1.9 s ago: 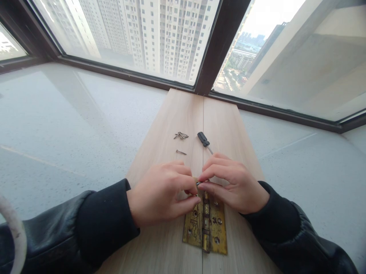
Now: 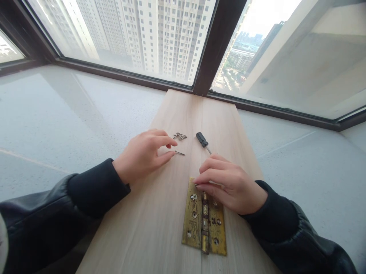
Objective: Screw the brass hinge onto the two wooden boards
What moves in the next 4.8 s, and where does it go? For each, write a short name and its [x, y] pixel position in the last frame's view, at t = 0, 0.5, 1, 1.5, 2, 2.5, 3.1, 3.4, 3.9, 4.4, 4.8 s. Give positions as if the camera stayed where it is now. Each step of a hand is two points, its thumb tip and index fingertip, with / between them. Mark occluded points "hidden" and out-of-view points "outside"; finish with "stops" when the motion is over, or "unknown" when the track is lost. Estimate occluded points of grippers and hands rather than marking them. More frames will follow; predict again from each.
silver screw: [180, 153] [188, 188] hidden hidden hidden hidden hidden hidden hidden hidden hidden
left hand: [174, 151]/[178, 148] [184, 180]/[187, 185] [199, 211]/[196, 220] [204, 212]/[187, 226] [201, 224]/[192, 221] [199, 223]/[192, 219] [201, 221]/[186, 219] [203, 218]/[194, 224] [200, 215]/[185, 222] [196, 225]/[185, 222] [200, 222]/[189, 229]
right hand: [199, 182]/[195, 186] [203, 174]/[202, 169] [204, 174]/[202, 172] [204, 174]/[202, 174] stops

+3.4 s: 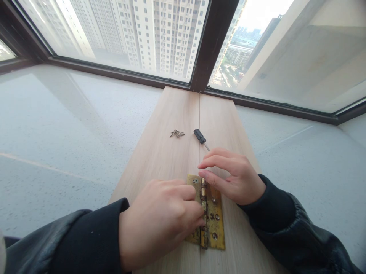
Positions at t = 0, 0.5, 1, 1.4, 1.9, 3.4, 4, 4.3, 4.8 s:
silver screw: hidden hidden hidden hidden hidden [210, 188] [185, 228] stops
bunch of silver screws: [177, 134] [177, 134] [177, 134] [177, 134] [179, 132] [175, 144] [176, 143] stops
left hand: [201, 213]/[192, 220] [199, 211]/[183, 219] [195, 221]/[183, 219] [198, 218]/[188, 225] [180, 134]/[180, 129] [170, 146]/[167, 146] [173, 141]/[172, 145] stops
right hand: [203, 169]/[201, 171] [202, 170]/[201, 171] [202, 170]/[201, 171] [203, 171]/[201, 172] [200, 171]/[201, 170] [212, 186]/[218, 186] [196, 221]/[196, 237] [190, 224]/[204, 244] [182, 265]/[203, 242]

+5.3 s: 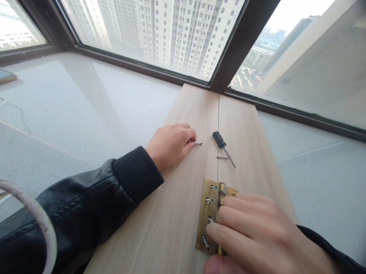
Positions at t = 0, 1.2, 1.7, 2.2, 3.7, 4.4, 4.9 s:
right hand: [206, 255]/[223, 251] [216, 247]/[208, 251] [208, 269]/[222, 251] [209, 227]/[221, 245] [212, 225]/[231, 248] [207, 254]/[222, 249] [227, 159]/[222, 158]

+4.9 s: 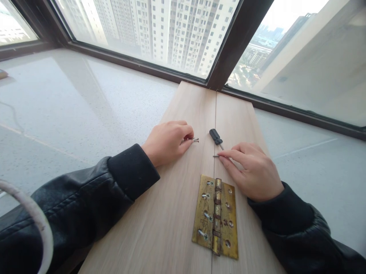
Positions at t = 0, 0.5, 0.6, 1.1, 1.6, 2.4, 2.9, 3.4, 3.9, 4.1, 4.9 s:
silver screw: [218, 156] [237, 185] [234, 188] [233, 190] stops
right hand: [223, 155]/[219, 155] [250, 185]/[241, 190] [249, 185]/[239, 190] [243, 186]/[233, 191] [239, 197]/[237, 208] [244, 187]/[241, 195] [239, 183]/[230, 186] [242, 190]/[238, 197] [245, 190]/[232, 191] [242, 188]/[237, 194] [242, 191]/[233, 192]

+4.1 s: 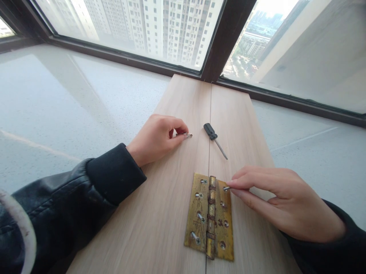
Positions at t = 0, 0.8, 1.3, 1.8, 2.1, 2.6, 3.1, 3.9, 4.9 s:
right hand: [238, 185]/[232, 192] [237, 188]/[228, 190] [238, 188]/[231, 193] [238, 190]/[229, 187] [233, 191]/[232, 198] [235, 187]/[228, 190] [232, 189]/[233, 198] [231, 193]/[229, 187] [240, 186]/[226, 187]

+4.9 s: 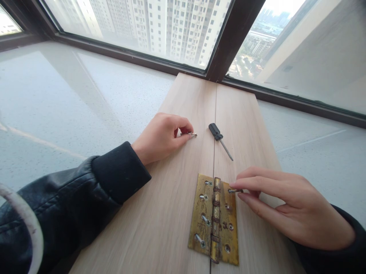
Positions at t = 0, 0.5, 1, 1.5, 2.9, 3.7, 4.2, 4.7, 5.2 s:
silver screw: hidden hidden hidden hidden [241, 203] [230, 204] [231, 206] stops
bunch of silver screws: [190, 135] [190, 135] [191, 135] [191, 135] [208, 154] [202, 148] stops
left hand: [190, 135]/[192, 136] [190, 135]/[192, 136] [190, 135]/[192, 136] [190, 135]/[192, 136] [207, 154]/[209, 157] [201, 148]/[202, 151] stops
right hand: [247, 189]/[232, 189] [246, 191]/[238, 193] [246, 192]/[236, 192] [241, 192]/[231, 184] [252, 196]/[245, 202] [245, 203]/[231, 206] [247, 209]/[237, 216] [247, 210]/[235, 221] [236, 210]/[232, 210]

